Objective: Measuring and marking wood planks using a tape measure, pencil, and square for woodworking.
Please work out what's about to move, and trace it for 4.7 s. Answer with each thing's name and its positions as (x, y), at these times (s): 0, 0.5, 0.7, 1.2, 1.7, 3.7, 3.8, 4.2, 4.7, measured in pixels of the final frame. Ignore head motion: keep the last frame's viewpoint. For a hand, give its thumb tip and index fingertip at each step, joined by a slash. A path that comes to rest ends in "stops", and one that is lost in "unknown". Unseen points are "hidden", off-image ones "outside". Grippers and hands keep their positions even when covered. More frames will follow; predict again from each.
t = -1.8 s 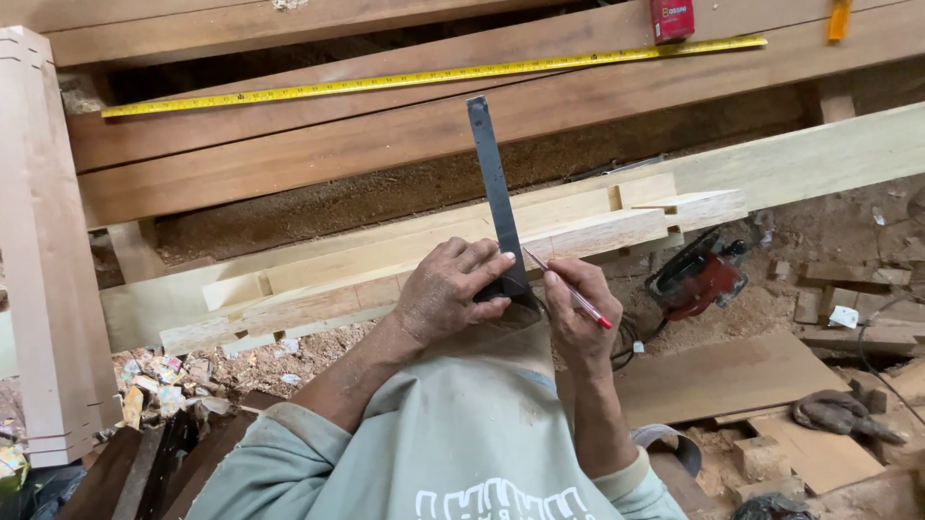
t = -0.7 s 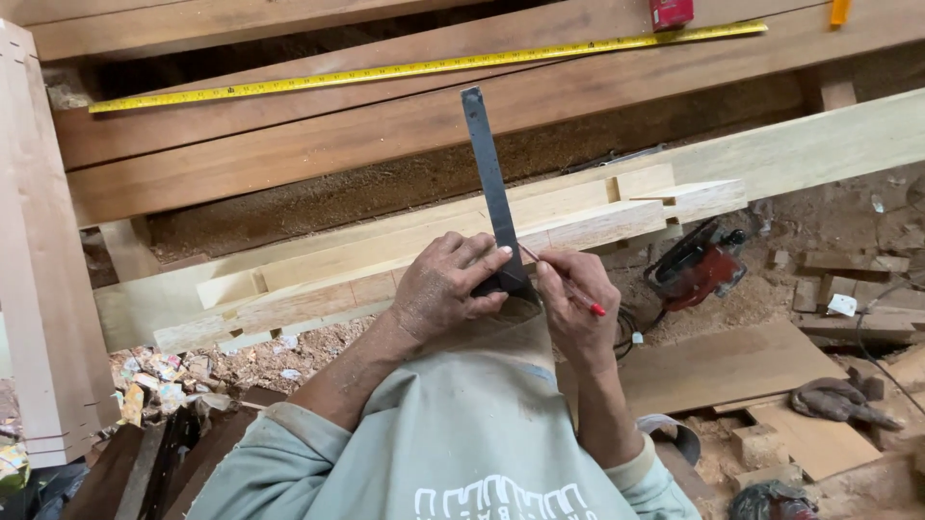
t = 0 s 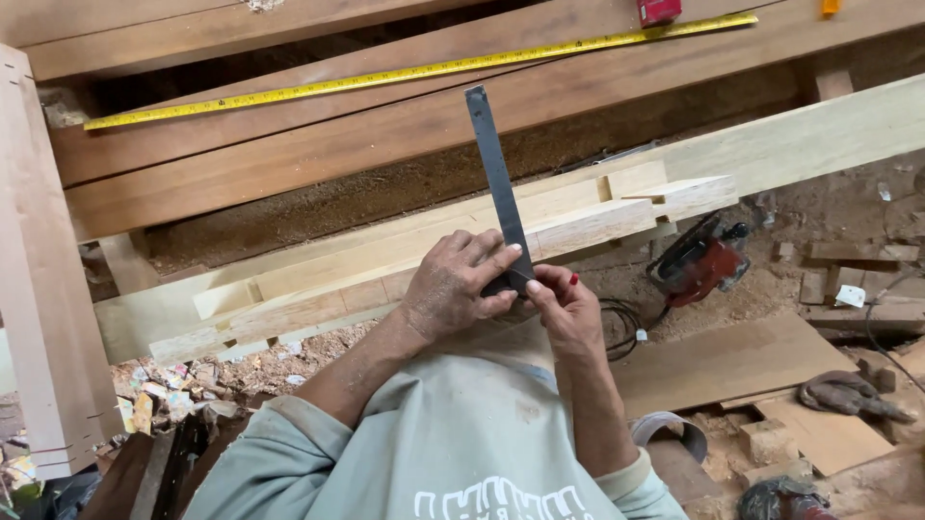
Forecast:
metal try square with black handle: (502, 196) (505, 198) (505, 198) (498, 195) (500, 193) (531, 211) (599, 208) (806, 350) (853, 184)
red-capped pen: (565, 285) (568, 284) (569, 283) (598, 287) (573, 276) hidden hidden (703, 381) (776, 267)
pale notched wooden plank: (448, 266) (448, 266) (448, 266) (448, 266) (448, 266) hidden (489, 228) (420, 257) (455, 260)
right hand: (529, 284)/(529, 271) (523, 284)/(525, 268) (525, 284)/(526, 267) (623, 268)/(571, 262) (557, 258)/(558, 247) (548, 270)/(542, 280) (594, 282)/(585, 279) (730, 361)/(727, 362) (778, 241)/(779, 234)

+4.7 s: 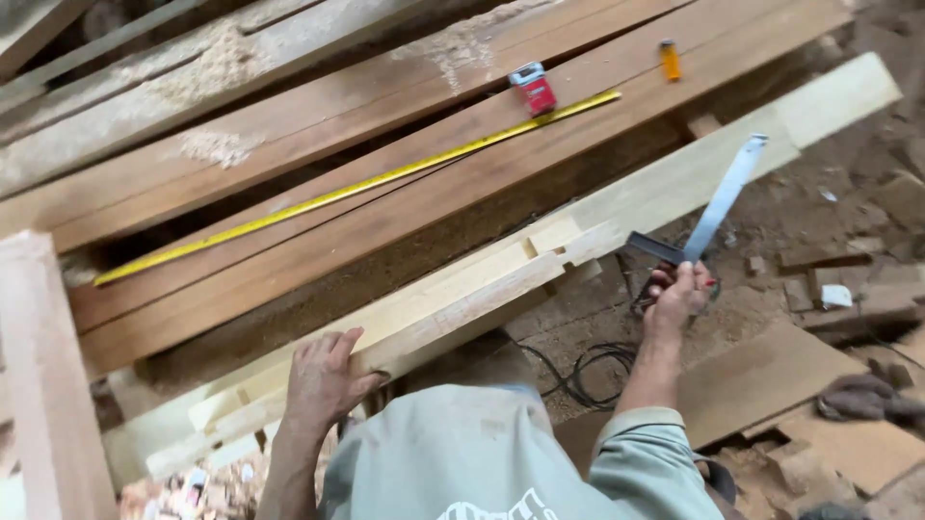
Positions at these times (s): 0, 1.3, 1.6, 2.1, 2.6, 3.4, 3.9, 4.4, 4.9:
metal try square with black handle: (718, 207) (664, 158) stops
red-capped pen: (694, 286) (782, 283) (796, 350) (661, 307) (426, 321) stops
yellow measuring tape strip: (361, 186) (378, 182) (381, 186) (301, 228) (378, 334) (378, 343) (373, 348) stops
pale notched wooden plank: (412, 335) (441, 324) stops
left hand: (381, 380)/(359, 330) (324, 213)/(309, 189) (314, 203)/(310, 199) (272, 228)/(277, 238) (321, 359)/(314, 355) (323, 366)/(316, 364) stops
right hand: (688, 264)/(687, 258) (769, 271)/(772, 283) (783, 328)/(780, 340) (642, 292)/(644, 297) (403, 315)/(407, 294) (401, 325)/(408, 313) stops

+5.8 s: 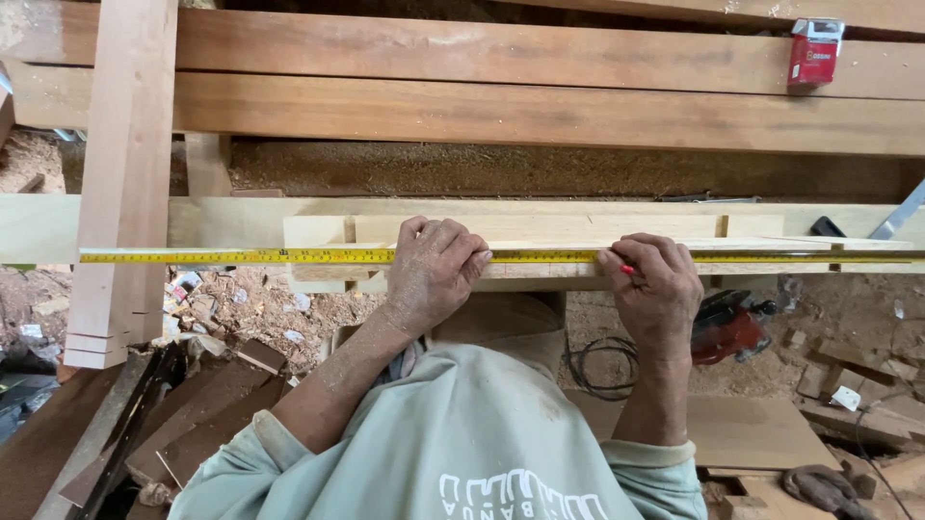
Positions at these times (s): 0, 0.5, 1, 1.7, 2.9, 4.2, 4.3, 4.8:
red-capped pen: (629, 270) (628, 272) (628, 270) (587, 297) (565, 308) stops
right hand: (598, 250)/(614, 246) (596, 249)/(615, 245) (598, 248)/(616, 244) (635, 291)/(557, 271) (529, 279)/(537, 278) stops

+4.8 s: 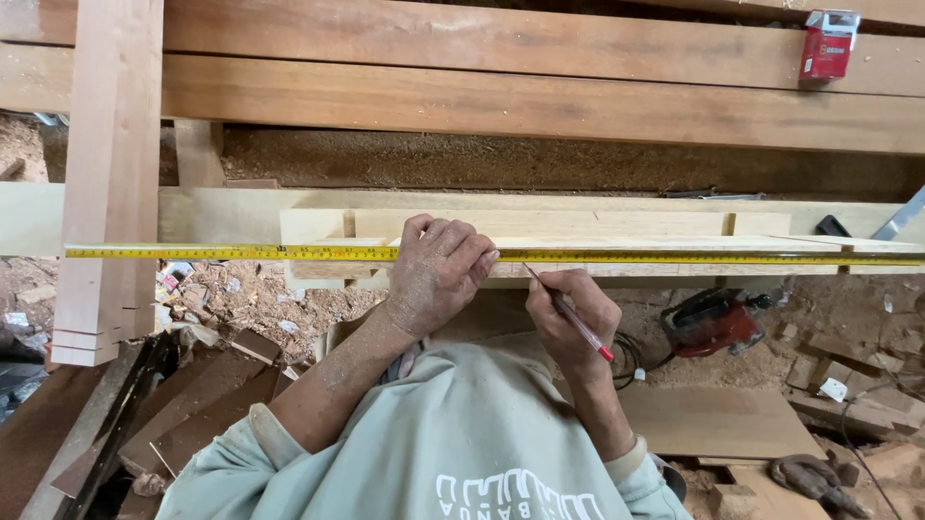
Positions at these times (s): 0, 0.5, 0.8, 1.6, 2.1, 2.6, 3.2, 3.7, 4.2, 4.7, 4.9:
red-capped pen: (568, 312) (569, 313) (590, 319) (637, 269) (651, 261) (654, 261) (657, 258) stops
right hand: (534, 279)/(539, 279) (534, 279)/(540, 279) (555, 282)/(556, 284) (616, 256)/(631, 243) (620, 258)/(637, 245) stops

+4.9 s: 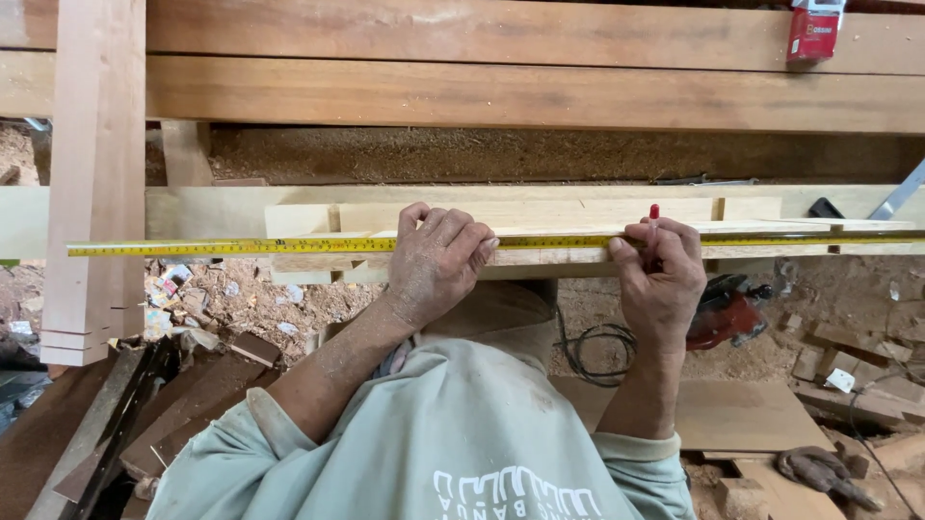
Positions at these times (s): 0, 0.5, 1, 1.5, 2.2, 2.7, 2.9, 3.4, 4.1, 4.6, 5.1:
red-capped pen: (652, 234) (648, 230) (648, 233) (649, 237) (681, 249) (597, 289) (591, 290) stops
right hand: (614, 241)/(631, 229) (615, 240)/(631, 227) (615, 240)/(631, 228) (614, 240)/(629, 232) (653, 233)/(656, 225) (563, 262)/(563, 251) (548, 264)/(558, 258) stops

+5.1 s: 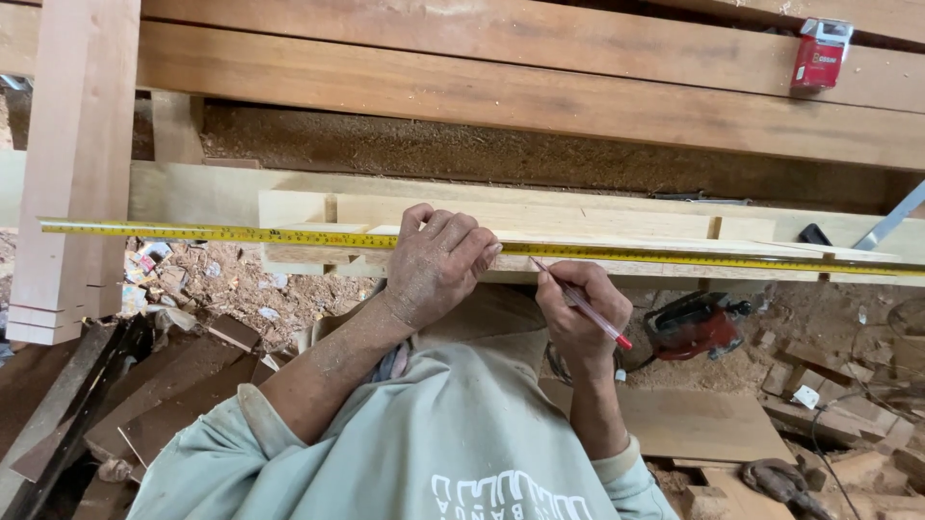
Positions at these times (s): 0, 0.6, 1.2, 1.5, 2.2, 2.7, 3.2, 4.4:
metal try square with black handle: (893, 217) (893, 217) (893, 217) (893, 217) outside outside (656, 244) (630, 178)
red-capped pen: (581, 302) (613, 314) (850, 307) (853, 309) (860, 312) (854, 434) (625, 316) (592, 275)
yellow measuring tape strip: (499, 247) (503, 250) (471, 103) (532, 79) stops
pale notched wooden plank: (574, 261) (574, 261) (574, 261) (574, 261) (619, 259) (613, 221) (615, 256) (650, 253)
left hand: (501, 246)/(487, 242) (498, 244)/(485, 243) (441, 99)/(434, 99) (474, 171)/(451, 139) (495, 286)/(491, 244) (514, 232)/(487, 198) (521, 283)/(519, 229) (535, 295)/(566, 249)
right hand: (544, 270)/(552, 270) (597, 282)/(576, 289) (837, 293)/(847, 303) (816, 251)/(842, 282) (848, 300)/(848, 303) (874, 415)/(872, 407) (585, 322)/(589, 308) (552, 282)/(555, 273)

